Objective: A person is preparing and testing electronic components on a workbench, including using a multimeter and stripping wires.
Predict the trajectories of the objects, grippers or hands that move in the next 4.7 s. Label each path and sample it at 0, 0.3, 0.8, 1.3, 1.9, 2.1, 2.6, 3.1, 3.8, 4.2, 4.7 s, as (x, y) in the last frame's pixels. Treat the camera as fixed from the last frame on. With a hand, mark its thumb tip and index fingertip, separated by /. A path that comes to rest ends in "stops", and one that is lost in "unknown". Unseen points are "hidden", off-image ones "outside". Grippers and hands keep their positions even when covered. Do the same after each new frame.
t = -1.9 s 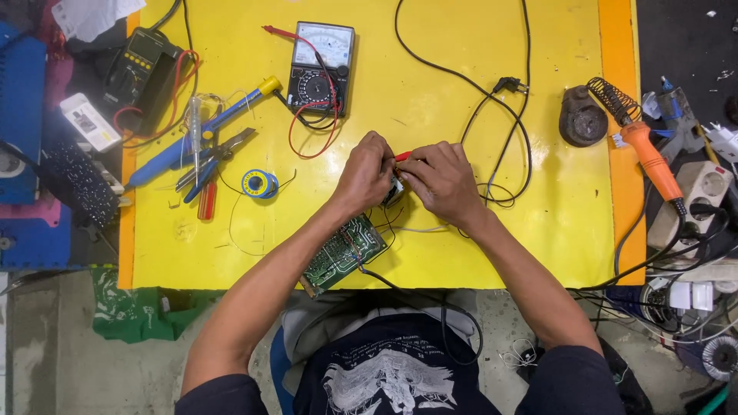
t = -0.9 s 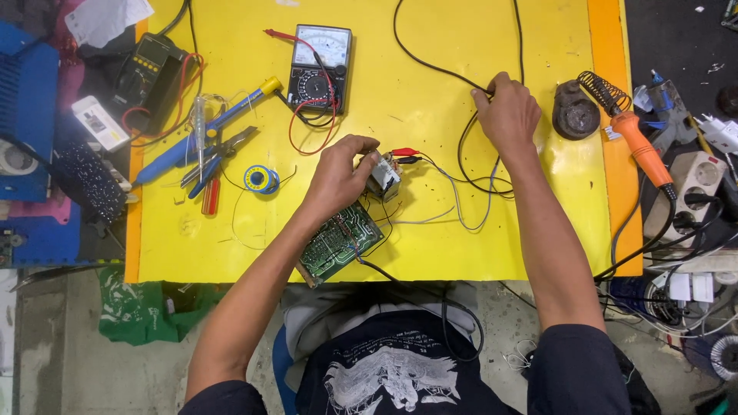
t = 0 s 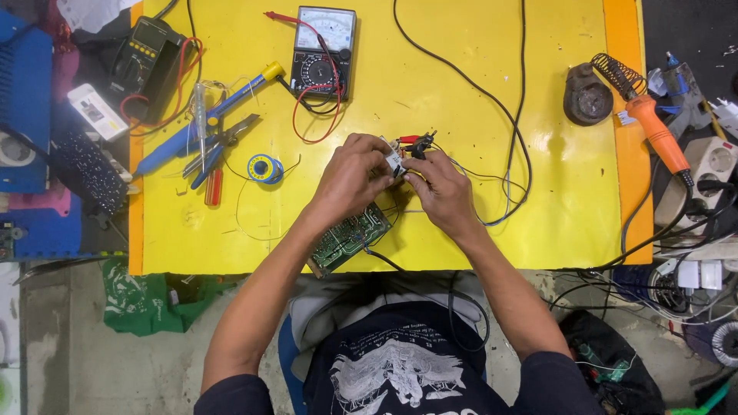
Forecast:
black power plug with cord: (422, 144) (420, 142) (434, 140) (446, 180) (448, 204) (452, 233) (476, 270) (418, 188) (454, 252) (498, 314) outside
green circuit board: (348, 237) (348, 237) (346, 230) (348, 225) (348, 225) (349, 225) (348, 227) (356, 221) stops
left hand: (388, 180)/(388, 174) (372, 165)/(371, 161) (354, 180)/(362, 170) (362, 162)/(363, 148) (363, 162)/(354, 164) (360, 177)/(352, 188) (353, 193)/(346, 179) (365, 263)/(339, 186) (361, 254)/(335, 202) (442, 313)/(444, 295) (458, 319)/(465, 300)
right hand: (407, 173)/(403, 163) (409, 171)/(403, 166) (422, 169)/(416, 165) (409, 208)/(421, 193) (426, 230)/(429, 229) (427, 255)/(432, 255) (504, 311)/(482, 314) (404, 208)/(400, 198) (455, 285)/(437, 273) (489, 347)/(509, 305) outside

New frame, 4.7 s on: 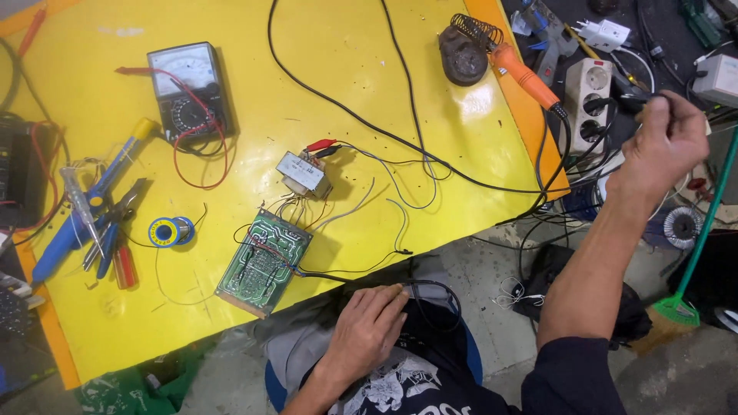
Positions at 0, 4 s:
black power plug with cord: (635, 103) (595, 72)
black audio cable: (327, 277) (352, 256)
left hand: (406, 313)/(406, 293) (332, 244)/(334, 238)
right hand: (658, 101)/(662, 96) (589, 67)/(597, 57)

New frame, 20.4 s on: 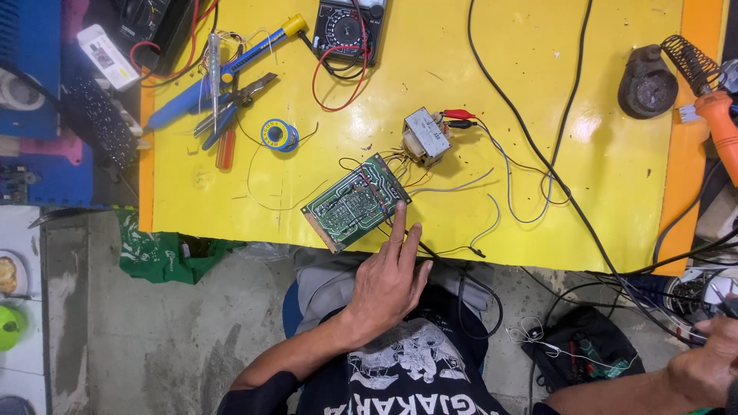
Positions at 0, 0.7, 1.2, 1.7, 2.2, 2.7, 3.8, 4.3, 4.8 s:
black power plug with cord: hidden (642, 267) (547, 186) (519, 118) stops
green circuit board: (355, 203) (355, 203) (355, 203) (355, 203) (355, 203) (355, 203) (355, 203) (355, 203) (331, 190)
thin gray wire: (454, 188) (454, 188) (454, 188) (454, 188) (454, 188) (454, 188) (431, 211) (424, 215) hidden
left hand: (431, 261)/(417, 225) (426, 260)/(413, 226) (426, 261)/(414, 224) (416, 267)/(411, 241) (361, 258)/(355, 247) (366, 246)/(313, 192) (435, 244)/(439, 234) (402, 253)/(404, 247) (378, 238)/(379, 232)

